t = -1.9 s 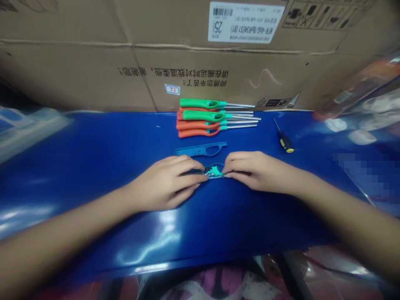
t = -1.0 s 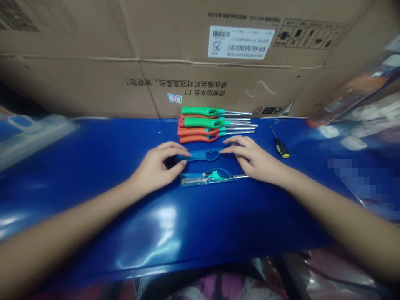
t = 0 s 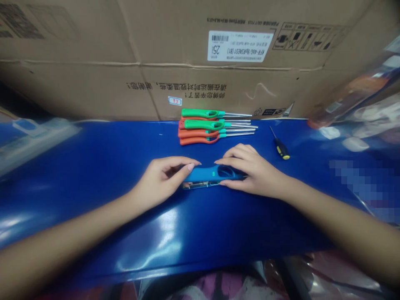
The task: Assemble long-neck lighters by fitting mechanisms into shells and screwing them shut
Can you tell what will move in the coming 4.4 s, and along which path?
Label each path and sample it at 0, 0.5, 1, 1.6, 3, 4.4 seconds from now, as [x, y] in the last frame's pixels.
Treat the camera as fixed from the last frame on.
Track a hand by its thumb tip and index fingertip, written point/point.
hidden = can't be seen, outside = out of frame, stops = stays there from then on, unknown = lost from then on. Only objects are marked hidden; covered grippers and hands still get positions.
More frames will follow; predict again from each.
blue long-neck lighter body with mechanism: [209, 183] [207, 183] [209, 182] [209, 181] [209, 178] [210, 171]
left hand: [196, 168]/[200, 165] [195, 166]/[197, 162] [197, 187]/[208, 175] [195, 186]/[205, 174] [198, 185]/[202, 177] [197, 178]/[204, 167]
right hand: [222, 182]/[216, 166] [219, 189]/[211, 170] [219, 186]/[211, 171] [217, 187]/[210, 171] [218, 181]/[214, 173] [232, 173]/[232, 172]

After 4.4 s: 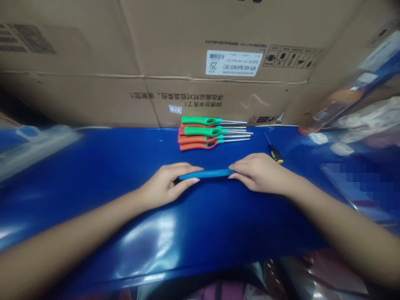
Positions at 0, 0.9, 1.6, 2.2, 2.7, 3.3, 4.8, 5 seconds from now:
blue lighter shell cover: [205, 172] [198, 164] [196, 172] [200, 172] [203, 172] [204, 174] [204, 183] [207, 184]
blue long-neck lighter body with mechanism: [209, 175] [204, 164] [202, 172] [205, 173] [208, 172] [210, 175] [210, 184] [213, 184]
black and yellow screwdriver: [274, 152] [274, 152] [274, 152] [274, 152] [274, 152] [271, 145] [168, 139] [196, 130]
tiny metal screw: [161, 140] [161, 140] [161, 140] [161, 140] [161, 140] [161, 140] [155, 147] [169, 155]
left hand: [197, 182]/[204, 171] [196, 173]/[198, 163] [199, 177]/[189, 191] [199, 182]/[205, 171] [198, 180]/[200, 170] [197, 181]/[200, 171] [202, 201]/[204, 179] [203, 204]/[206, 181]
right hand: [230, 176]/[229, 175] [238, 158]/[235, 156] [231, 173]/[227, 169] [230, 170]/[227, 167] [234, 170]/[231, 165] [270, 153]/[272, 146] [176, 143]/[177, 140] [203, 128]/[207, 129]

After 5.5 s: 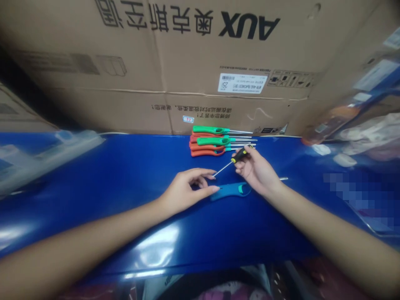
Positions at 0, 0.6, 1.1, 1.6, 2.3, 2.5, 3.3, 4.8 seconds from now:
black and yellow screwdriver: [239, 156] [238, 158] [245, 158] [249, 163] [249, 169] [250, 169] [254, 169] [241, 169]
tiny metal screw: [214, 176] [212, 184] [213, 187] [216, 187] [216, 187] [216, 187] hidden hidden
left hand: [218, 190]/[217, 176] [216, 191]/[212, 191] [215, 194]/[213, 194] [215, 194]/[212, 194] [214, 195]/[212, 196] [214, 195]/[213, 195] [215, 197]/[214, 197] [216, 202]/[224, 187]
right hand: [242, 141]/[239, 151] [243, 146]/[237, 153] [250, 149]/[244, 152] [250, 160]/[244, 159] [253, 168]/[246, 164] [253, 168]/[247, 163] [242, 179]/[252, 152] [236, 181]/[251, 152]

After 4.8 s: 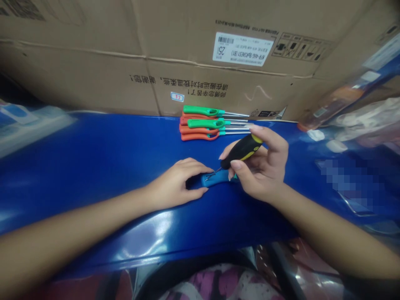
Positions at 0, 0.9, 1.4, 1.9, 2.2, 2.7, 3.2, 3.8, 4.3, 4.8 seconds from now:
black and yellow screwdriver: [238, 152] [235, 155] [233, 152] [235, 146] [234, 149] [237, 154] [232, 152] [240, 162] [234, 155] [237, 158]
right hand: [230, 167]/[252, 130] [229, 170]/[248, 133] [229, 169]/[241, 131] [226, 161]/[242, 123] [224, 165]/[241, 126] [231, 163]/[240, 129] [240, 158]/[241, 119] [251, 159]/[240, 135] [248, 153]/[237, 123] [238, 158]/[236, 132]

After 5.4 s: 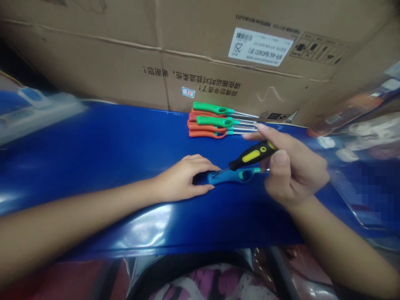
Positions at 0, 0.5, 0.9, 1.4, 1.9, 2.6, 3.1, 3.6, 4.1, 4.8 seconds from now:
black and yellow screwdriver: [249, 157] [241, 152] [242, 153] [248, 161] [249, 156] [230, 146] [230, 155] [236, 152] [227, 146] [230, 152]
right hand: [262, 156]/[260, 126] [250, 160]/[252, 123] [245, 163]/[250, 127] [243, 167]/[247, 140] [248, 163]/[253, 127] [231, 152]/[217, 112] [233, 158]/[220, 133] [237, 153]/[226, 126] [232, 151]/[219, 134] [240, 156]/[221, 129]

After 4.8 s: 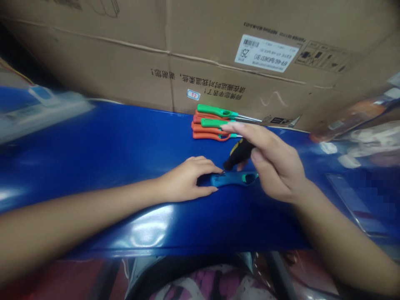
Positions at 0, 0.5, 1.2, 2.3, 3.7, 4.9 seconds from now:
black and yellow screwdriver: [238, 154] [243, 155] [244, 160] stops
right hand: [248, 158]/[230, 132] [242, 157]/[235, 138] [241, 165]/[232, 140] [241, 164]/[232, 144] [248, 164]/[227, 142] [245, 165]/[230, 139]

